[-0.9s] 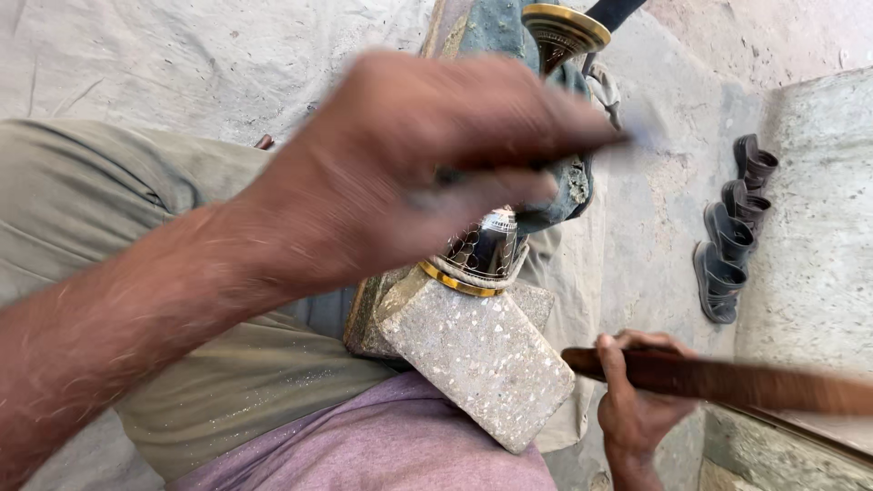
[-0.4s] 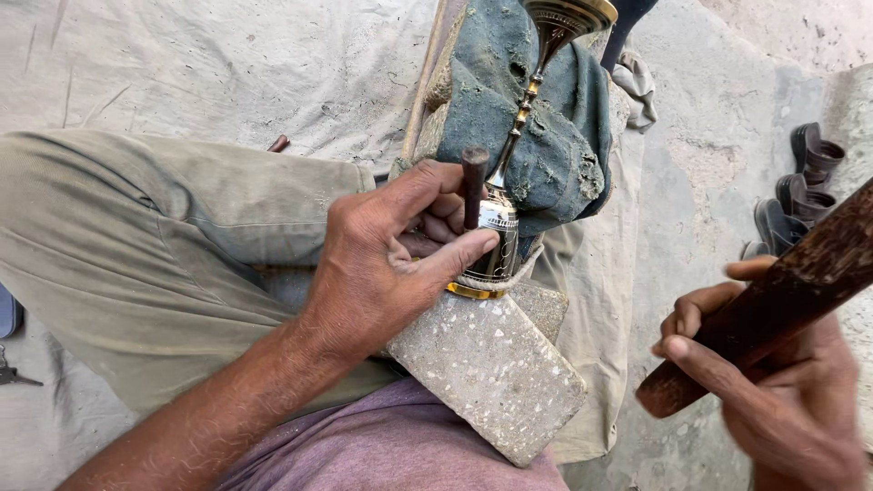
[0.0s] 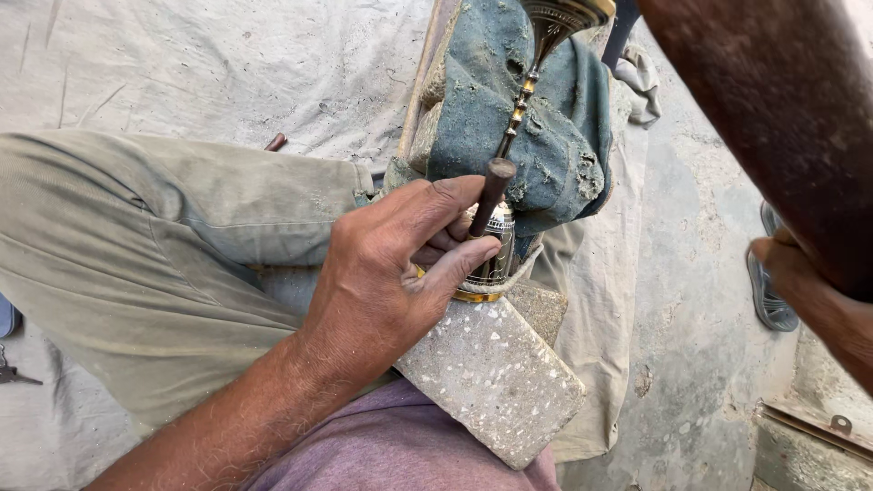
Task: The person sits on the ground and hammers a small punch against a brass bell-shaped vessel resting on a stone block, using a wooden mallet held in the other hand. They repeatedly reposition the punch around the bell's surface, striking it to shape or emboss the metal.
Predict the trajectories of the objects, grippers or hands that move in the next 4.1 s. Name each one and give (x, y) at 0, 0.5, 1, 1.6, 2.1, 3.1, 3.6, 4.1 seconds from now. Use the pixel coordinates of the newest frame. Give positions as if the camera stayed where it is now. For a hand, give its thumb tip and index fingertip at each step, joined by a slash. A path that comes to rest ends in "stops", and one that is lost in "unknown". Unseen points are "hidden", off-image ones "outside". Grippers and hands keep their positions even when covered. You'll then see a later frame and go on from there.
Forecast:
small dark metal punch: (490, 198) (441, 221) (416, 198) (464, 202) (542, 219) (581, 264) (564, 293) (554, 316)
dark wooden mallet stick: (777, 130) (648, 172) (636, 130) (649, 111) (856, 190) (724, 372) (700, 370) (642, 378)
left hand: (488, 254)/(483, 188) (472, 249)/(439, 236) (466, 233)/(434, 227) (489, 239)/(460, 216) (520, 265)/(530, 211) (553, 302)/(606, 267) (513, 292)/(582, 292) (529, 294)/(558, 314)
right hand: (732, 249)/(745, 230) (710, 182)/(707, 144) (707, 164)/(690, 115) (686, 169)/(671, 109) (732, 299)/(746, 247) (618, 351)/(649, 350) (599, 366)/(621, 358) (603, 364)/(639, 368)

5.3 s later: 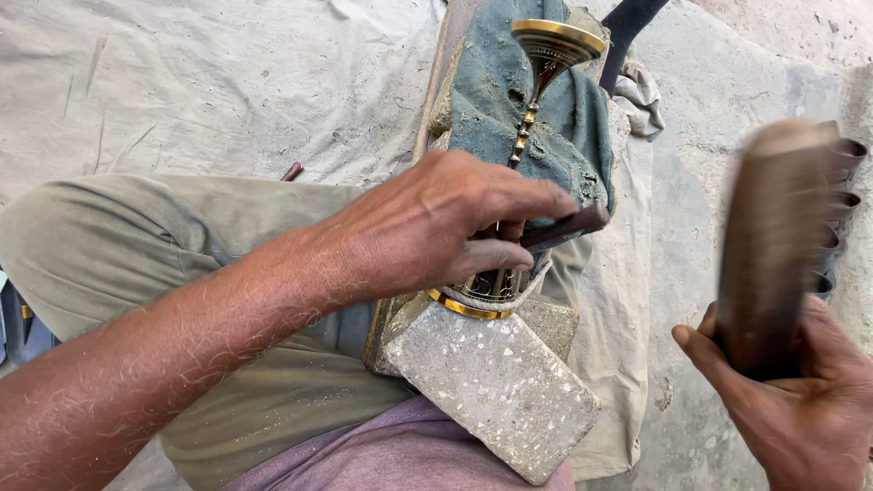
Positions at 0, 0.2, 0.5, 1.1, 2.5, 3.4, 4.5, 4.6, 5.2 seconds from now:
small dark metal punch: (559, 232) (560, 231) (553, 233) (437, 191) (473, 193) (569, 266) (457, 182) (455, 192) (461, 168)
dark wooden mallet stick: (771, 252) (812, 299) (808, 293) (845, 192) (653, 65) (771, 303) (762, 34) (641, 116) (744, 40)
left hand: (526, 270)/(577, 210) (526, 273)/(590, 212) (520, 274)/(565, 220) (474, 225)/(448, 194) (498, 239)/(477, 198) (527, 297)/(572, 254) (490, 225)/(462, 196) (487, 226)/(457, 201) (496, 213)/(467, 187)
right hand: (689, 340)/(734, 293) (703, 348)/(750, 308) (697, 327)/(729, 289) (737, 173)/(766, 137) (683, 146)/(662, 90) (676, 318)/(703, 304) (723, 119)/(738, 75) (711, 119)/(725, 80) (773, 108)/(794, 99)

